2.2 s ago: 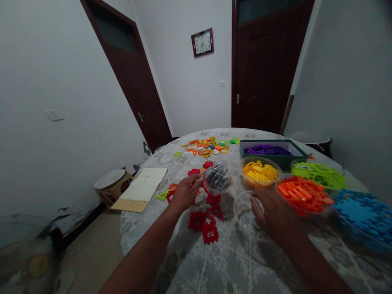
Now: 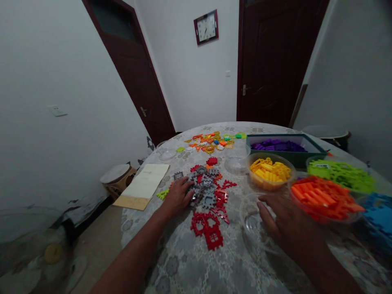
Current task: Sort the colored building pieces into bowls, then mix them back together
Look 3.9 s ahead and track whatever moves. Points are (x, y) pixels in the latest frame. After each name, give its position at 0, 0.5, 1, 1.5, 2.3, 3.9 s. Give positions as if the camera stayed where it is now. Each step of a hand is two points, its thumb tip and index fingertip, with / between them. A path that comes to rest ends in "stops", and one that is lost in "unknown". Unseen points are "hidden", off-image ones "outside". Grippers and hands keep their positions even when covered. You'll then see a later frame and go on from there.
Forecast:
gray building pieces: (204, 187) (202, 188) (202, 181) (204, 177) (199, 187) (199, 187)
left hand: (194, 192)/(196, 184) (187, 180)/(192, 174) (217, 191)/(213, 182) (226, 189)/(223, 177) (213, 229)/(218, 208) outside
right hand: (261, 207)/(258, 204) (260, 208)/(259, 203) (259, 210)/(259, 203) (260, 208)/(258, 203) (275, 197)/(269, 195) unknown

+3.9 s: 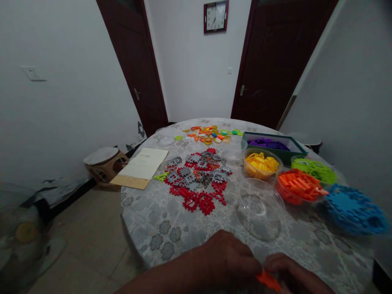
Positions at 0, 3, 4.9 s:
clear bowl for orange pieces: (300, 189) (226, 150) (196, 234)
orange building pieces: (300, 185) (191, 172) (190, 168)
left hand: (256, 283)/(251, 274) (180, 171)/(182, 165) (173, 226)/(186, 212)

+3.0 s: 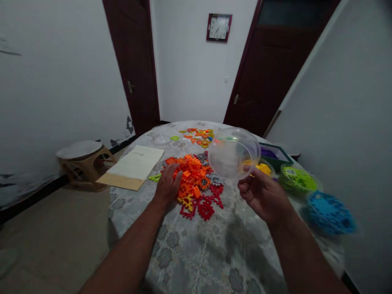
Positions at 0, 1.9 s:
clear bowl for orange pieces: (233, 154) (200, 238)
left hand: (180, 173)/(181, 166) (179, 229)/(187, 215)
right hand: (251, 168)/(246, 170) (281, 193)/(279, 188)

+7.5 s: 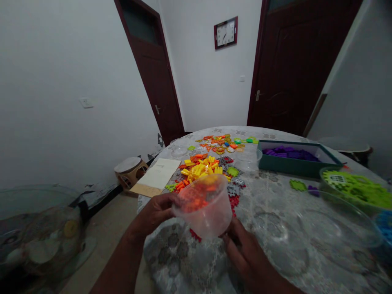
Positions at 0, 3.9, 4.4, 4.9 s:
clear bowl for yellow pieces: (204, 207) hidden hidden (275, 175)
small purple and green pieces: (305, 188) hidden (276, 169) (208, 170)
left hand: (178, 211)/(180, 208) (309, 191)/(314, 191) (269, 176)/(276, 176) (207, 178)/(210, 174)

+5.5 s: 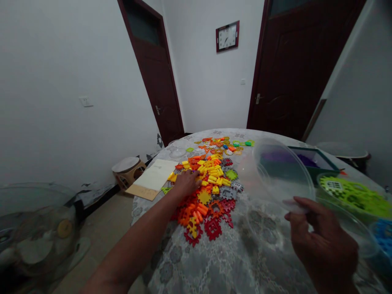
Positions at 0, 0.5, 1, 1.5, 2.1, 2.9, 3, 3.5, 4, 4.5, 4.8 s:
clear bowl for yellow pieces: (275, 174) (275, 176) (262, 173) (278, 170) (272, 179) (275, 184) stops
clear bowl for green pieces: (354, 198) (354, 198) (354, 198) (354, 198) (354, 198) (353, 194) (345, 192) (314, 181) (279, 169) (218, 169) (208, 162)
lime green building pieces: (355, 195) (355, 195) (355, 195) (355, 195) (355, 195) (353, 190) (346, 189) (313, 178) (279, 166) (218, 171) (206, 170)
left hand: (200, 180)/(199, 173) (200, 180)/(191, 176) (234, 163)/(233, 165) (253, 171)/(254, 174) (262, 177)/(258, 181) (213, 207)/(211, 203) (199, 206)/(198, 202) (199, 233)/(201, 209) (201, 205)/(200, 190) (198, 196)/(191, 179) (199, 196)/(186, 176)
right hand: (296, 210)/(297, 198) (294, 210)/(294, 197) (281, 202)/(276, 192) (290, 199)/(285, 186) (304, 205)/(294, 194) (387, 197)/outside (373, 192)/(391, 207) unknown

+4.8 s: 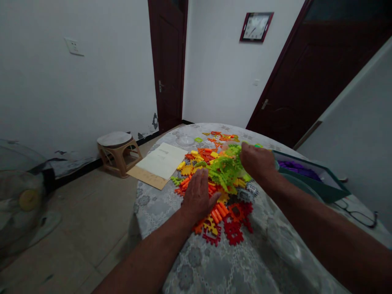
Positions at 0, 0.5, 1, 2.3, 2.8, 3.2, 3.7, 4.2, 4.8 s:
clear bowl for green pieces: (232, 159) (232, 147) (242, 145) hidden hidden (363, 220) stops
left hand: (218, 193)/(208, 170) (219, 195)/(208, 171) (219, 196)/(210, 173) (221, 198)/(220, 177) (221, 196)/(222, 180) (220, 188)/(217, 176) (240, 180)/(232, 175) (230, 181)/(225, 175) (231, 207)/(230, 190)
right hand: (246, 153)/(246, 152) (246, 143)/(245, 136) (256, 145)/(255, 136) unknown

